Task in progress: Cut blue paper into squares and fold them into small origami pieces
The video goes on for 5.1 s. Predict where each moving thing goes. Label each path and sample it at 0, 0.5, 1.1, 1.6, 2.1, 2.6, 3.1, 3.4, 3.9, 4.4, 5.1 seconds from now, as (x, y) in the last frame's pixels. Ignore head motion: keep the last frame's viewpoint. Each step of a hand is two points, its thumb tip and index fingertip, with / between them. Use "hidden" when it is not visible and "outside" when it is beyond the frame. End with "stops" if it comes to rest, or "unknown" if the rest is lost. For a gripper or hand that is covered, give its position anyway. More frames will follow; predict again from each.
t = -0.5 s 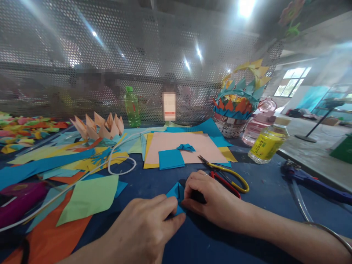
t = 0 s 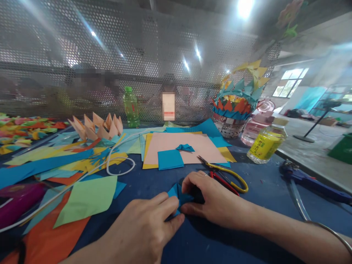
blue origami paper: (178, 197) (179, 198) (176, 202) (174, 203) (176, 207) (175, 205) (176, 205) (176, 206) (177, 205) stops
left hand: (169, 228)/(180, 223) (165, 227)/(179, 229) (158, 227)/(179, 236) (158, 229)/(170, 244) (156, 224)/(169, 230) (159, 222)/(176, 230) (158, 233)/(169, 243) unknown
right hand: (186, 208)/(185, 194) (191, 202)/(186, 192) (191, 203)/(175, 203) (186, 204)/(182, 203) (190, 213)/(185, 214) (190, 212)/(182, 216) (189, 212)/(181, 218) (191, 214)/(183, 220) (190, 215)/(184, 222) (196, 215)/(184, 224) (202, 212)/(191, 226)

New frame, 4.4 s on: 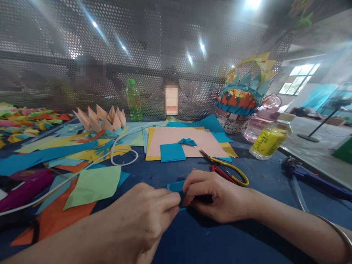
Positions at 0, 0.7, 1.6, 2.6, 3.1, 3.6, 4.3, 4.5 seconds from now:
left hand: (160, 224)/(170, 229) (158, 225)/(166, 232) (160, 219)/(172, 225) (160, 207)/(179, 210) (159, 210)/(181, 213) (157, 213)/(178, 213) (154, 219)/(169, 225) (152, 218)/(168, 225)
right hand: (196, 204)/(185, 211) (202, 201)/(191, 213) (196, 191)/(188, 195) (195, 197)/(187, 204) (196, 197)/(189, 204) (204, 197)/(191, 209) (200, 203)/(186, 207) (201, 203)/(196, 207)

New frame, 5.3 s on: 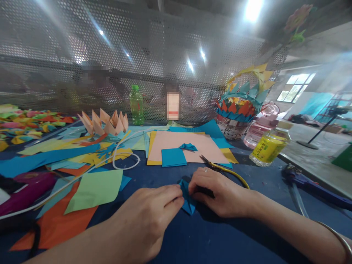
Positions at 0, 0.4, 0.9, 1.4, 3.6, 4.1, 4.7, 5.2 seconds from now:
left hand: (159, 216)/(183, 208) (160, 220)/(180, 222) (160, 218)/(177, 226) (160, 218)/(185, 217) (157, 224)/(172, 232) (159, 216)/(186, 211) (162, 216)/(187, 211) (161, 213)/(184, 215)
right hand: (197, 194)/(192, 198) (197, 202)/(189, 203) (198, 201)/(191, 208) (199, 201)/(193, 209) (205, 188)/(186, 194) (204, 195)/(196, 197) (198, 200)/(188, 201) (201, 199)/(192, 206)

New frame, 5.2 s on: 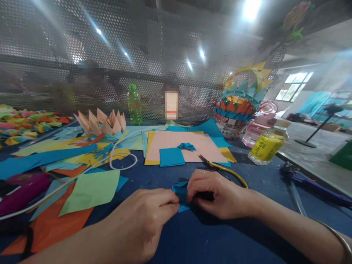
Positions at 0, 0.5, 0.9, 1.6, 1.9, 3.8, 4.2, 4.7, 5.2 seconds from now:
left hand: (158, 213)/(181, 214) (160, 209)/(182, 214) (159, 210)/(183, 214) (158, 212)/(179, 219) (159, 209)/(174, 223) unknown
right hand: (198, 198)/(189, 205) (199, 199)/(192, 208) (199, 199)/(192, 207) (195, 201)/(187, 203) (195, 201)/(185, 206) (205, 203)/(192, 215) (205, 202)/(194, 215) (204, 202)/(194, 214) (206, 189)/(192, 194)

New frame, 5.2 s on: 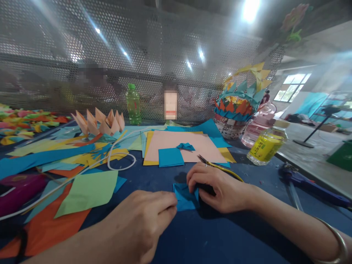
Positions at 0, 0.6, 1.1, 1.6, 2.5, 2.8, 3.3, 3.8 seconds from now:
blue origami paper: (186, 197) (178, 190) (172, 192) (175, 189) (176, 190) (172, 190) (172, 191) (175, 192)
right hand: (205, 190)/(192, 196) (196, 195)/(188, 201) (194, 194)/(181, 193) (184, 191)/(183, 192) (182, 200)/(189, 204) (181, 194)/(187, 196) (181, 194)/(182, 188) (181, 196)/(182, 192)

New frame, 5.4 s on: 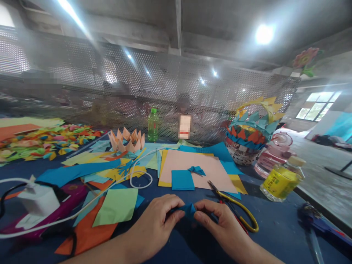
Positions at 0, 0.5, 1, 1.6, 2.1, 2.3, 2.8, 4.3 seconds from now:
left hand: (183, 211)/(185, 217) (183, 214)/(186, 222) (180, 207)/(184, 217) (180, 206)/(183, 216) (183, 214)/(186, 214) (188, 219)/(187, 215) (186, 214)/(184, 227) (184, 212)/(176, 233)
right hand: (193, 213)/(191, 221) (193, 215)/(194, 224) (192, 222)/(191, 220) (192, 218)/(188, 220) (195, 217)/(193, 223) (193, 222)/(193, 228) (191, 224)/(192, 227) (196, 213)/(201, 221)

